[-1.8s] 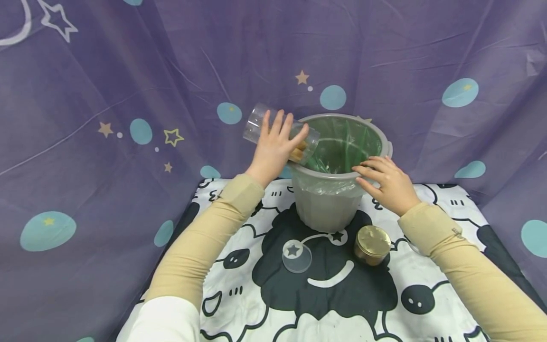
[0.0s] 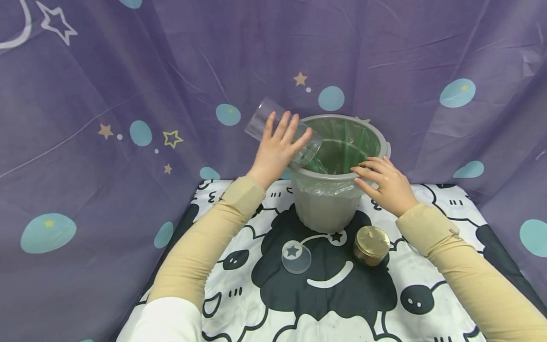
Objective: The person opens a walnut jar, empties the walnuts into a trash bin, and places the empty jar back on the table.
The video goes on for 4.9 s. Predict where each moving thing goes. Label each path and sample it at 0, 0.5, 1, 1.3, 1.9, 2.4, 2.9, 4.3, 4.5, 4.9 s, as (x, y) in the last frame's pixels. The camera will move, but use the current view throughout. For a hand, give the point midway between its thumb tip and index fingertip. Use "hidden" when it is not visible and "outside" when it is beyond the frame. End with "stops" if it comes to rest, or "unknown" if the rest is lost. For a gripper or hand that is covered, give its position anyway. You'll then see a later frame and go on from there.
tall clear plastic jar: (283, 133) (291, 132) (300, 125) (301, 121) (295, 122) (279, 131) (275, 143) (259, 157) (255, 162) (251, 179)
left hand: (293, 136) (305, 140) (314, 137) (316, 134) (304, 127) (286, 134) (276, 136) (253, 158) (248, 163) (242, 178)

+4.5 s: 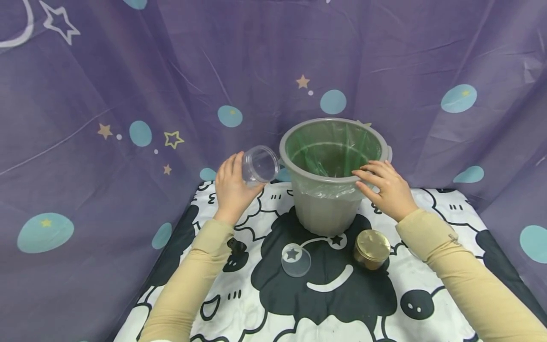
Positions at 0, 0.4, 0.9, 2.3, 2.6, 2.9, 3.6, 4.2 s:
tall clear plastic jar: (255, 167) (250, 183) (246, 196) (245, 208) (243, 209) (243, 211) (236, 213) (236, 214)
left hand: (248, 168) (241, 183) (240, 196) (239, 207) (237, 207) (235, 207) (227, 212) (227, 213)

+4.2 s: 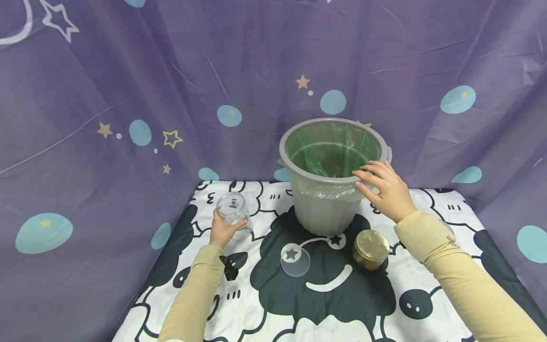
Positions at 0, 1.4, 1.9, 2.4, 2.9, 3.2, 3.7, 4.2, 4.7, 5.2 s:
left hand: (226, 213) (232, 213) (249, 220) (264, 223) (282, 228) (290, 230) (304, 235) (312, 237) (316, 239) (317, 239)
right hand: (349, 178) (349, 178) (352, 178) (374, 202) (385, 233) (386, 247) (375, 259) (368, 256) (364, 251) (363, 250)

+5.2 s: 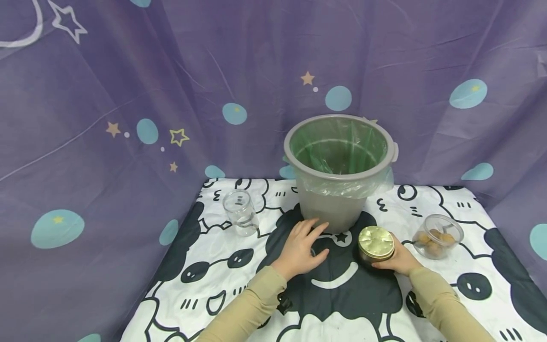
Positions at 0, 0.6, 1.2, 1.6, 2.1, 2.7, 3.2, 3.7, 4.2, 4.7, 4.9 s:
small jar with gold lid: (375, 247) (368, 250) (359, 251) (353, 252) (349, 253) (346, 254) (343, 254) (340, 252) stops
left hand: (322, 236) (337, 239) (345, 247) (345, 250) (345, 254) (347, 257) (347, 257) (341, 256) (339, 252) stops
right hand: (369, 248) (359, 253) (349, 252) (346, 253) (342, 254) (336, 255) (333, 254) (329, 254) (326, 254) stops

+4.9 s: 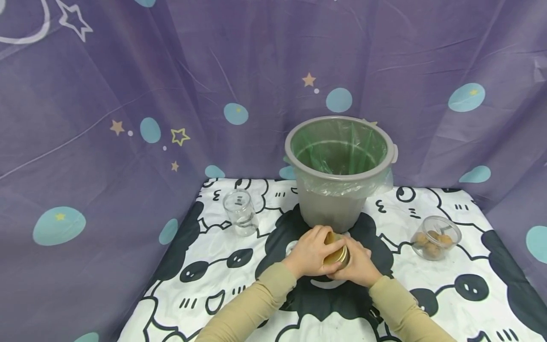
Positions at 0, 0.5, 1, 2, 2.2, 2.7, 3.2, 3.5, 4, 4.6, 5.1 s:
left hand: (338, 252) (338, 249) (340, 246) (332, 230) (334, 235) (330, 254) (332, 256) (332, 255) (334, 243) (332, 251) (328, 255)
right hand: (324, 257) (324, 257) (325, 255) (323, 245) (325, 247) (326, 252) stops

